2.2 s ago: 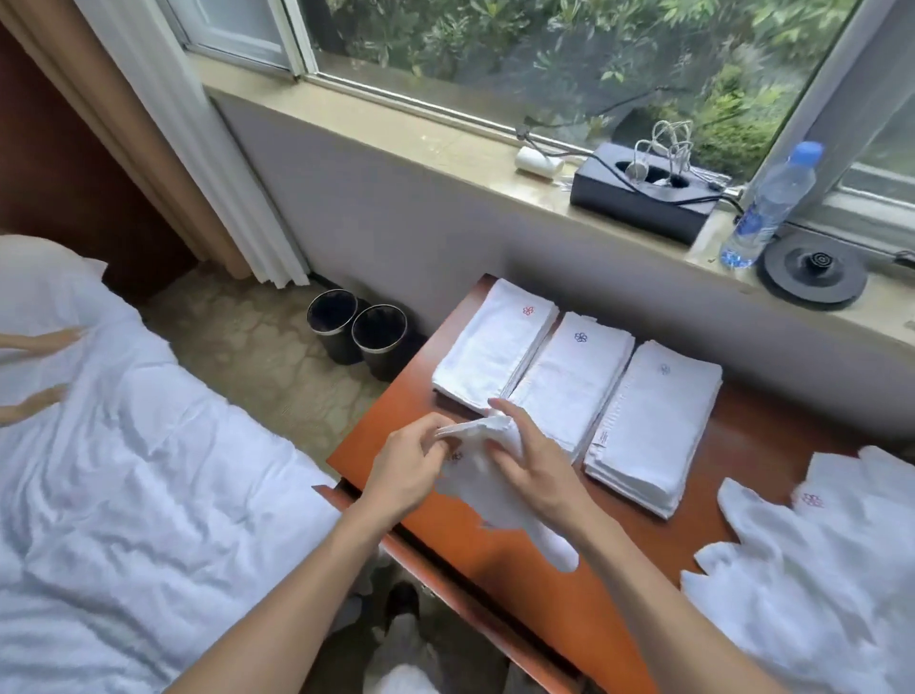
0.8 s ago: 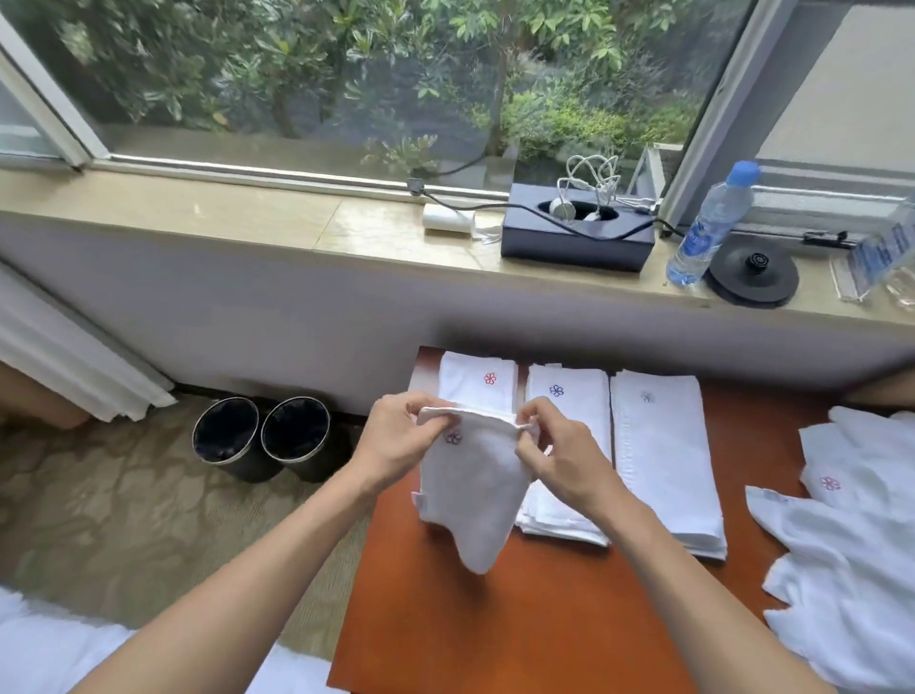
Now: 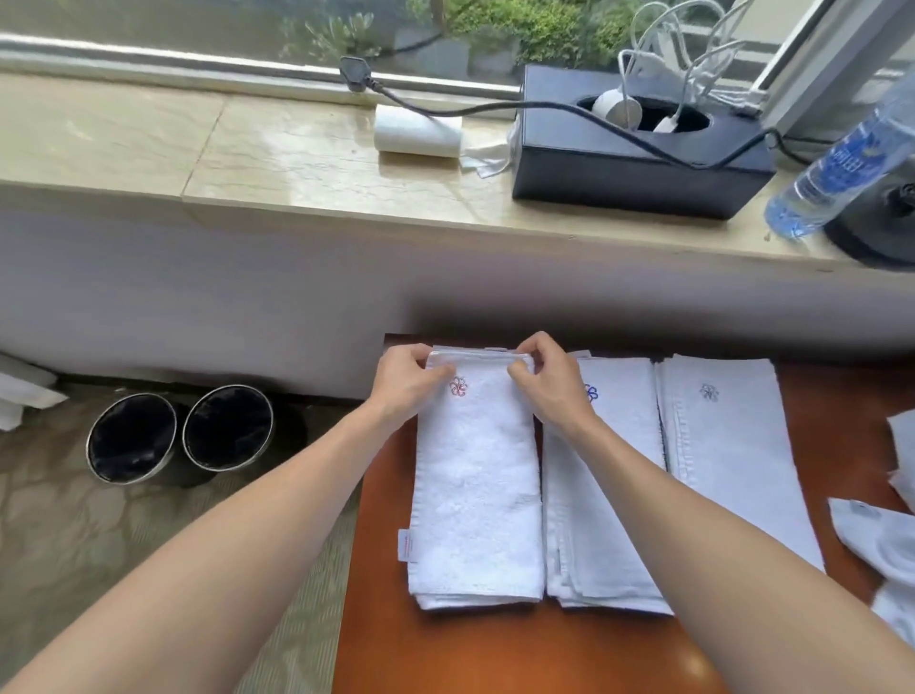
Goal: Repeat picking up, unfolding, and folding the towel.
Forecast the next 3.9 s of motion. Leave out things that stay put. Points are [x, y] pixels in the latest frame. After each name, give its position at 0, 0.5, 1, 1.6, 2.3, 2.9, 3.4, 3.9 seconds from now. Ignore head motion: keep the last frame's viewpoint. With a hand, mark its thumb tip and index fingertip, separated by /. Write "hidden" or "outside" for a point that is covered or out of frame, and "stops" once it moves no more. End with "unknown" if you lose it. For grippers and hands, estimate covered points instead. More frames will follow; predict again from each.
white towel with red flower: [478, 479] [479, 461] [452, 462] stops
left hand: [451, 368]/[448, 370] [450, 477]/[438, 414] [480, 630]/[482, 568] outside outside outside outside outside
right hand: [518, 365]/[518, 362] [508, 471]/[526, 402] [549, 663]/[541, 598] outside outside outside outside outside

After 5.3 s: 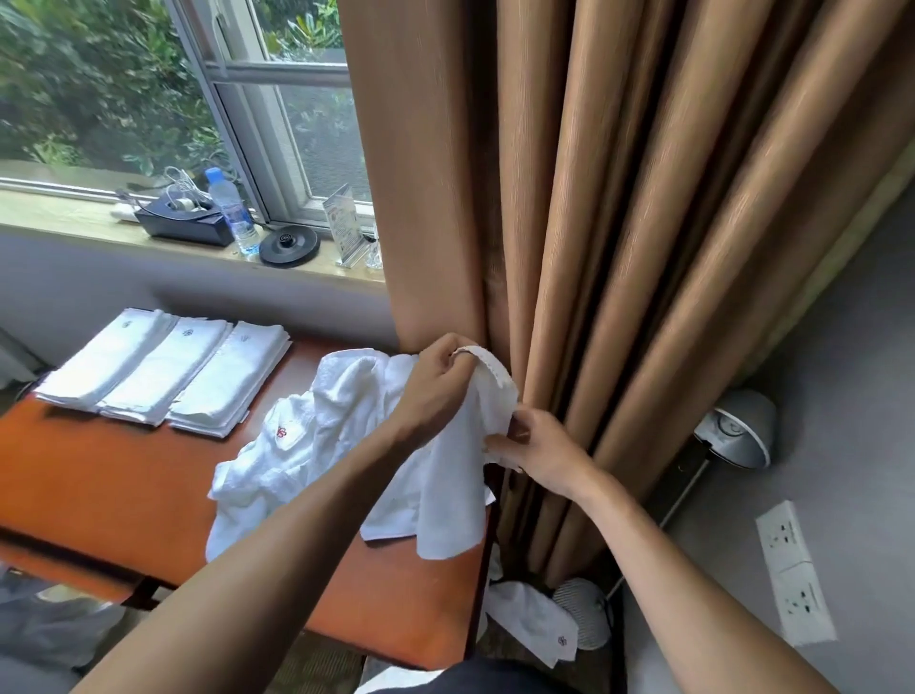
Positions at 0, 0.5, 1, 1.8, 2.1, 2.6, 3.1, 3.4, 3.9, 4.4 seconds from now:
white towel with red flower: [460, 451] [478, 410] [488, 445] [488, 441] [484, 443] [490, 459] [472, 452] [463, 433] [474, 440] [518, 455]
left hand: [463, 357]/[477, 363] [411, 335]/[398, 361] [419, 370]/[420, 376] [477, 392]/[469, 405] [467, 397]/[476, 397] [467, 384]/[494, 384] [460, 386]/[478, 387] [432, 370]/[450, 376] [426, 366]/[443, 372] [475, 402]/[464, 409]
right hand: [485, 441]/[489, 428] [508, 382]/[515, 385] [517, 395]/[510, 404] [511, 415]/[494, 388] [486, 389]/[502, 396] [471, 390]/[490, 399] [477, 394]/[490, 397] [500, 396]/[518, 397] [510, 374]/[512, 371] [482, 388]/[500, 374]

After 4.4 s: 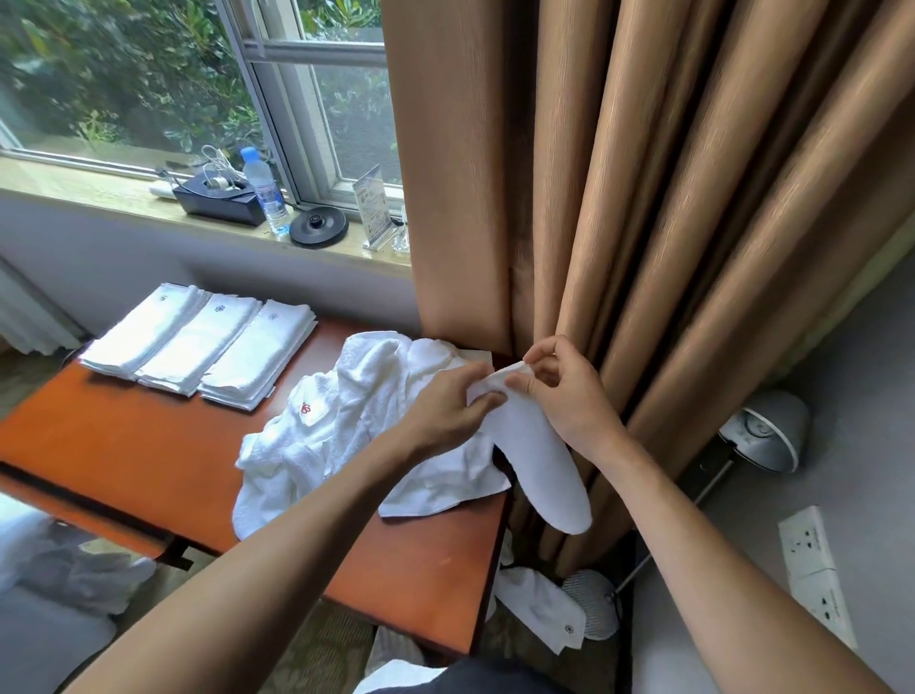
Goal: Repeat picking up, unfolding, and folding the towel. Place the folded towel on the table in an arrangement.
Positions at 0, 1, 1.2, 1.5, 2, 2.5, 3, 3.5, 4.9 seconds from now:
white towel with red flower: [536, 446] [419, 469] [295, 427] [225, 415] [156, 427] [25, 397] outside [29, 341] [115, 296]
left hand: [497, 391]/[486, 396] [346, 442]/[352, 406] [283, 421]/[282, 420] [190, 395]/[169, 397] [141, 426]/[175, 403] [33, 353]/[55, 362] outside [12, 320]/[25, 300] [135, 282]/[145, 282]
right hand: [505, 376]/[524, 364] [350, 425]/[349, 421] [282, 419]/[294, 412] [273, 423]/[268, 425] [159, 371]/[158, 376] [52, 348]/[54, 341] [10, 347]/[23, 337] [71, 318]/[64, 319] [136, 260]/[136, 255]

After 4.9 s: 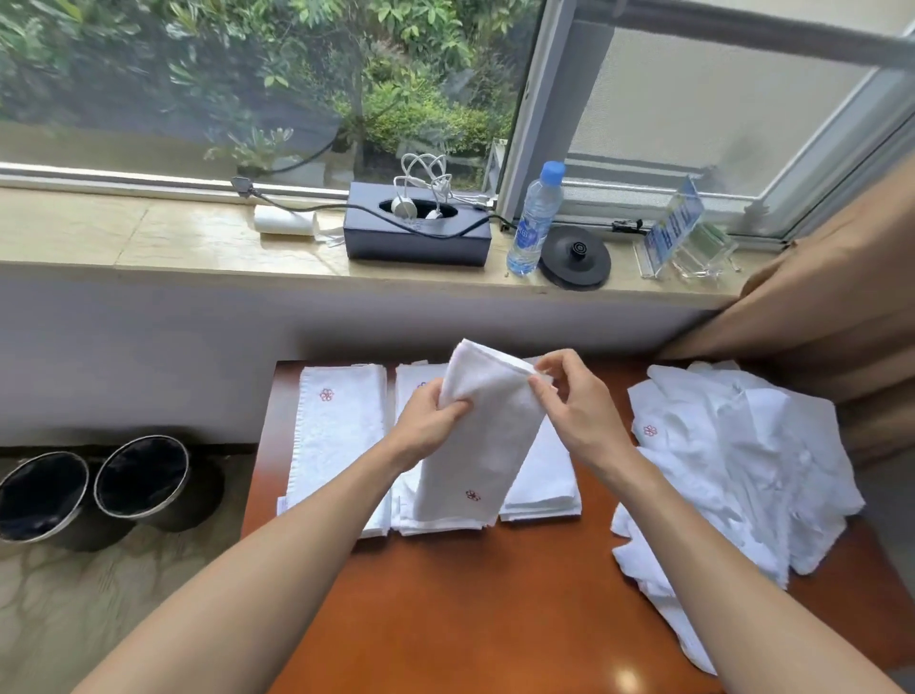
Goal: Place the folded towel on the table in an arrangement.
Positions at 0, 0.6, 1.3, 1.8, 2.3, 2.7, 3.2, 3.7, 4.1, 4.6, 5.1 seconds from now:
white towel with red flower: [479, 436] [554, 441] [548, 433] [542, 422] [542, 427] [546, 439] [549, 441] [544, 444] [543, 449] [533, 426] [523, 425]
left hand: [467, 402]/[469, 395] [523, 427]/[512, 434] [546, 363]/[543, 351] [511, 367]/[504, 369] [506, 405]/[483, 393] [530, 442]/[528, 436] [543, 461]/[534, 458] [535, 475]/[520, 438] [531, 420]/[518, 387] [523, 415]/[507, 379] [543, 518]/[533, 475]
right hand: [534, 377]/[536, 370] [606, 401]/[603, 402] [541, 389]/[543, 370] [555, 364]/[548, 368] [565, 409]/[571, 401] [573, 418]/[573, 412] [581, 451]/[583, 449] [575, 477]/[584, 443] [545, 437]/[564, 403] [537, 424]/[560, 392] [576, 525]/[587, 479]

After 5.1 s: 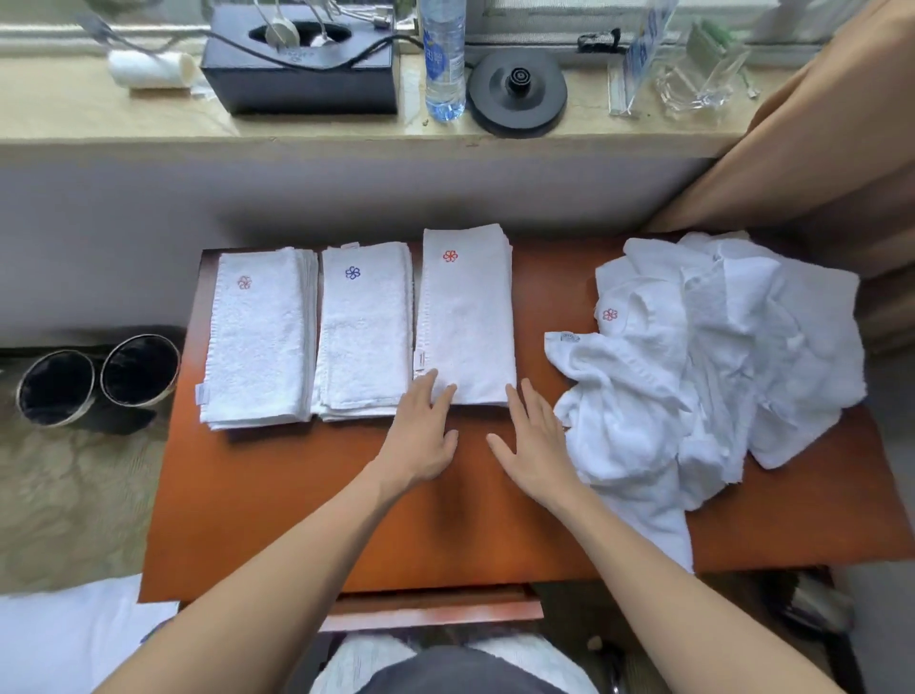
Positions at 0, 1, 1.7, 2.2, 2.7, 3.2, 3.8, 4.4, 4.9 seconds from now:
white towel with red flower: hidden [813, 349] [813, 349] [813, 349] [839, 348] [905, 331] outside outside outside
left hand: [454, 426]/[449, 380] [751, 506]/[758, 460] [844, 439]/[842, 401] [848, 392]/[866, 350] [856, 385]/[853, 359] outside outside outside outside
right hand: [492, 433]/[514, 384] [832, 509]/[823, 462] [891, 434]/[876, 396] [898, 375]/[892, 341] [887, 373]/[878, 370] outside/[896, 306] outside outside outside

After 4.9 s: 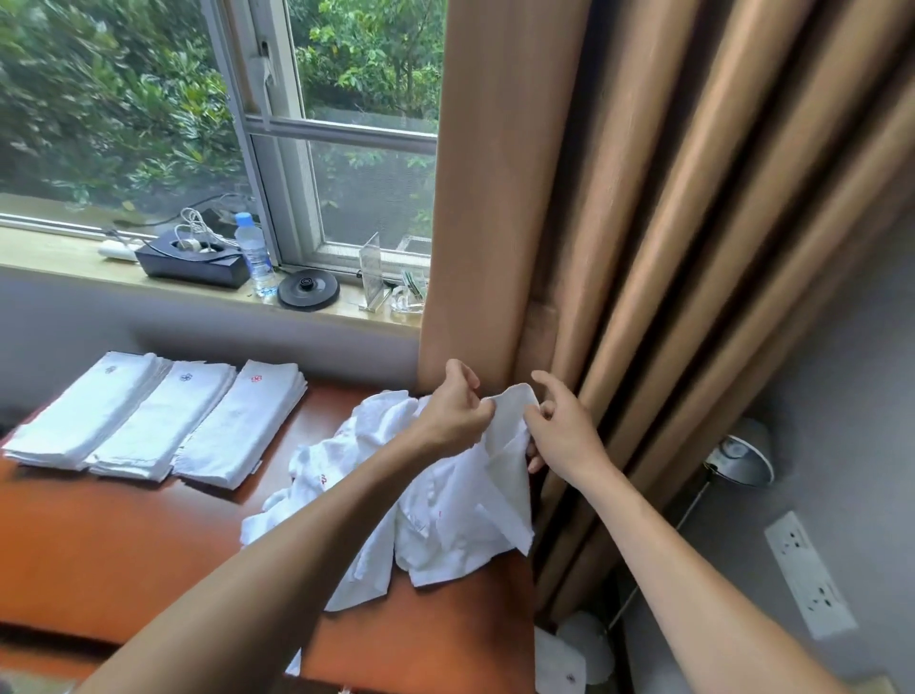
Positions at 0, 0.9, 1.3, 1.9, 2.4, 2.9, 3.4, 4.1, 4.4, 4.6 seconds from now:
white towel with red flower: [500, 465] [534, 462] [528, 461] [514, 474] [545, 482] [526, 485] [537, 476] [550, 481] [503, 513] [499, 516]
left hand: [489, 398]/[473, 388] [514, 428]/[542, 420] [515, 443]/[538, 425] [489, 416]/[510, 402] [542, 413]/[525, 398] [546, 428]/[564, 411] [494, 467]/[483, 482] [539, 463]/[541, 453] [522, 462]/[527, 444] [493, 465]/[482, 442]
right hand: [533, 409]/[522, 379] [541, 423]/[551, 423] [538, 426]/[552, 425] [558, 426]/[576, 426] [557, 406]/[558, 395] [563, 423]/[551, 407] [634, 401]/[633, 406] [594, 453]/[581, 433] [533, 490]/[527, 483] [497, 474]/[508, 491]

